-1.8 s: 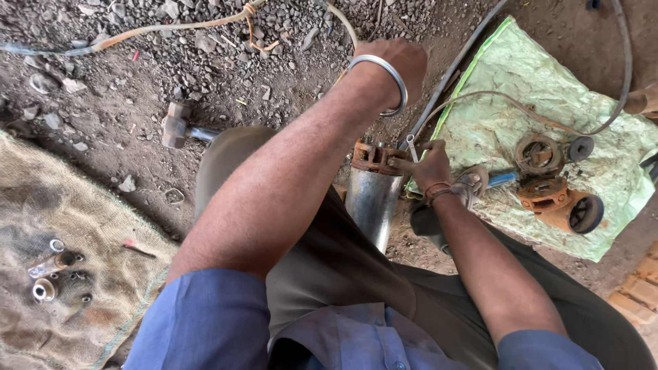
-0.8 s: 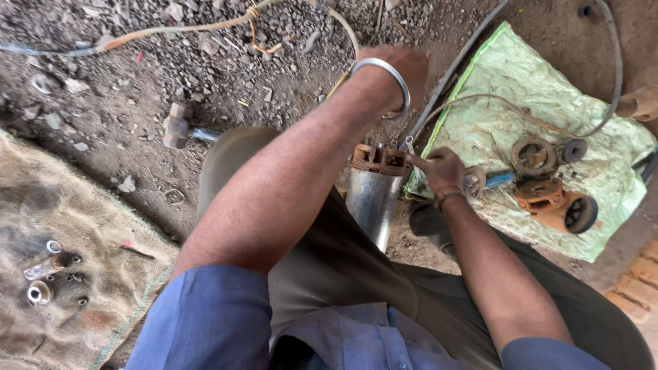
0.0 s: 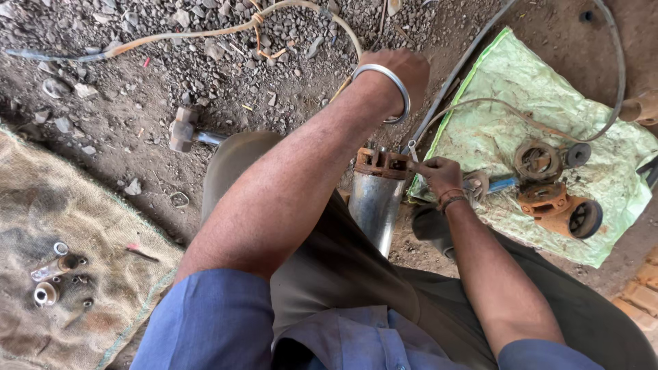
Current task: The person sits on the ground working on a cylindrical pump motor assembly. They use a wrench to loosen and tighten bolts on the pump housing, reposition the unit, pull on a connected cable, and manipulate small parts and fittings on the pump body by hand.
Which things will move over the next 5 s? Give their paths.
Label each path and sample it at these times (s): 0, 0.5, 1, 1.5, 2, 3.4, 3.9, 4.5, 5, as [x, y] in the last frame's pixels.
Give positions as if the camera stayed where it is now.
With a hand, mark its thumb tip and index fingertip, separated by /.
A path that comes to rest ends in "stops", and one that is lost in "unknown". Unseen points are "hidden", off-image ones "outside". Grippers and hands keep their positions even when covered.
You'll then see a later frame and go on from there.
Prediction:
left hand: [410, 91]/[406, 87] [409, 90]/[407, 82] [396, 87]/[395, 81] [400, 84]/[393, 76] [402, 85]/[392, 81] [408, 90]/[400, 87] [411, 81]/[407, 79] [410, 98]/[409, 82] [447, 116]/[446, 98]
right hand: [405, 163]/[417, 166] [393, 164]/[401, 164] [395, 161]/[407, 169] [392, 159]/[400, 162] [398, 162]/[407, 169] [421, 149]/[416, 165] [452, 122]/[454, 124] [405, 93]/[436, 76] [398, 154]/[416, 136]

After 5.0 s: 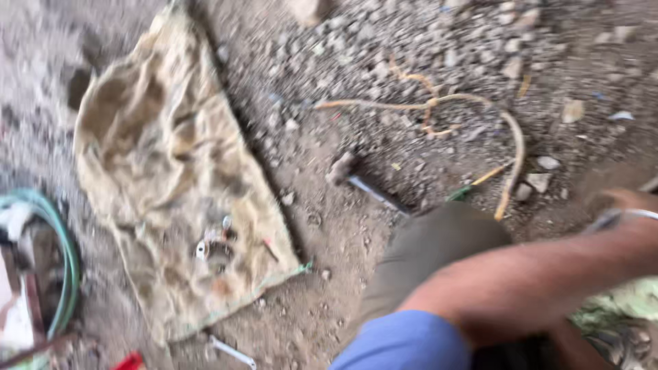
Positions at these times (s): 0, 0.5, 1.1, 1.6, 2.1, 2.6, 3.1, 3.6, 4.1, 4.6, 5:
short-handled sledge hammer: [357, 181] [357, 181] [388, 177] [657, 316] [567, 322] [563, 295] [547, 301] [549, 303] [586, 284] [649, 226] [656, 242]
left hand: [621, 237]/[624, 218] [643, 266]/[643, 236] [626, 184]/[622, 160] [578, 177]/[589, 157] [577, 188]/[578, 176] [576, 181]/[575, 174] [583, 182]/[582, 173] [582, 184]/[583, 173] [579, 182]/[574, 176] [559, 189]/[521, 183] [495, 212]/[474, 232]
right hand: [539, 256]/[567, 246] [622, 213]/[656, 208] [446, 203]/[455, 187] [656, 334]/outside [570, 340]/[574, 324] [570, 303]/[573, 299] [563, 312]/[567, 308] [566, 306]/[572, 305] [595, 297]/[599, 299] outside [570, 237]/[563, 248]

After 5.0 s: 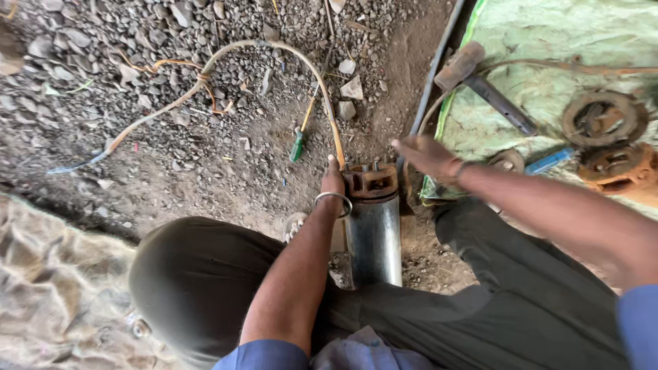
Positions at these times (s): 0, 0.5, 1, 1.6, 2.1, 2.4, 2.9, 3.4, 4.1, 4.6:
left hand: [333, 148]/[339, 168] [350, 139]/[348, 166] [344, 139]/[349, 167] [335, 137]/[339, 162] [339, 136]/[339, 162] [345, 140]/[344, 164] [350, 143]/[342, 167] [348, 141]/[346, 165] [345, 137]/[344, 166] [342, 133]/[345, 151]
right hand: [388, 145]/[397, 151] [377, 150]/[365, 154] [365, 129]/[371, 157] [366, 129]/[385, 165] [382, 121]/[376, 135] [373, 131]/[374, 143] [371, 135]/[373, 150] [376, 126]/[382, 155] [381, 115]/[383, 150] [381, 117]/[385, 134]

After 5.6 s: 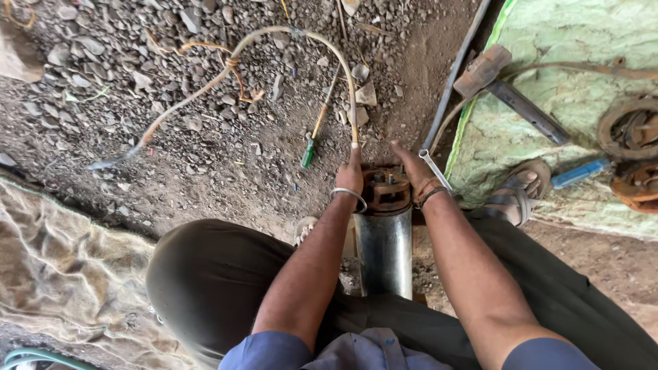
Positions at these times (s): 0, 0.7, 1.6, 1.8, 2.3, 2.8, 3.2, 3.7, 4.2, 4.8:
left hand: [359, 138]/[358, 155] [350, 133]/[348, 150] [332, 134]/[350, 154] [337, 142]/[348, 165] [348, 162]/[355, 170] [352, 174]/[352, 175] [352, 132]/[363, 141] [306, 121]/[331, 128] [168, 252]/[171, 246] [176, 308]/[177, 310]
right hand: [393, 133]/[384, 146] [387, 129]/[385, 146] [390, 153]/[382, 165] [395, 164]/[401, 175] [414, 166]/[417, 161] [409, 180]/[409, 176] [440, 126]/[431, 129] [351, 225]/[336, 193] [395, 145]/[399, 150] [377, 144]/[380, 153]

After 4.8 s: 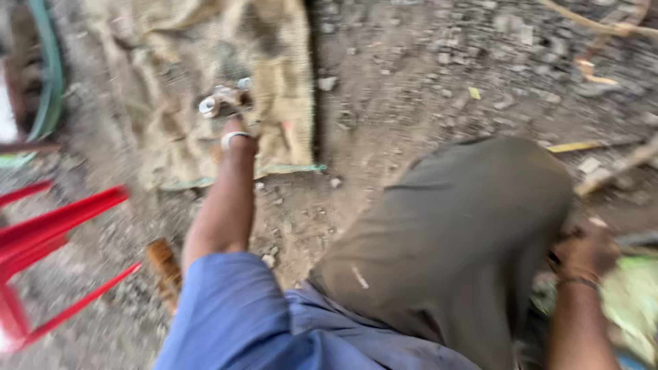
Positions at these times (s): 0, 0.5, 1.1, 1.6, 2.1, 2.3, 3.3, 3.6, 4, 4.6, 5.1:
green-handled screwdriver: [576, 146] [576, 146] [581, 149] [594, 223] [611, 321] [606, 314] [557, 280] [548, 273] [558, 275] [644, 343] [581, 297]
rusty slotted motor end cap: [568, 256] [568, 256] [568, 256] [568, 256] [568, 256] [568, 256] [568, 256] [573, 260] [587, 268] [640, 281] [607, 269]
left hand: [247, 119]/[243, 120] outside outside outside outside outside outside outside outside outside outside
right hand: [600, 216]/[579, 220] [617, 226]/[592, 238] [574, 143]/[579, 144] [639, 237]/[631, 232] outside outside [579, 302]/[576, 299] [560, 308]/[567, 300] [572, 308]/[579, 283] outside [600, 340]/[591, 319]

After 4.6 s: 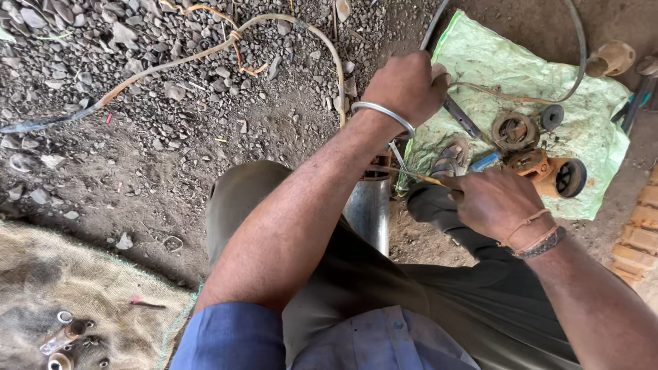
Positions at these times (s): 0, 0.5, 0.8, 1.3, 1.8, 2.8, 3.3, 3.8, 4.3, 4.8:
green-handled screwdriver: [430, 180] [400, 180] [395, 183] [399, 174] [390, 179] [425, 110] [417, 122] stops
rusty slotted motor end cap: [378, 164] [378, 163] [368, 161] [375, 154] [378, 151] [376, 143] [364, 141] [363, 135] [359, 139] [377, 155]
left hand: [444, 78]/[423, 84] [441, 76]/[419, 89] [415, 83]/[395, 86] [418, 85]/[401, 81] [425, 82]/[404, 89] [411, 81]/[389, 84] [402, 60]/[382, 61] [384, 46]/[369, 51] [382, 49]/[369, 57] [381, 54]/[357, 63]
right hand: [463, 199]/[445, 187] [424, 196]/[413, 188] [413, 198]/[411, 196] [419, 179]/[408, 177] [416, 186]/[410, 186] [423, 126]/[430, 99] [353, 149]/[357, 138] [360, 149]/[360, 126] [365, 151]/[364, 139] [359, 143]/[369, 124]

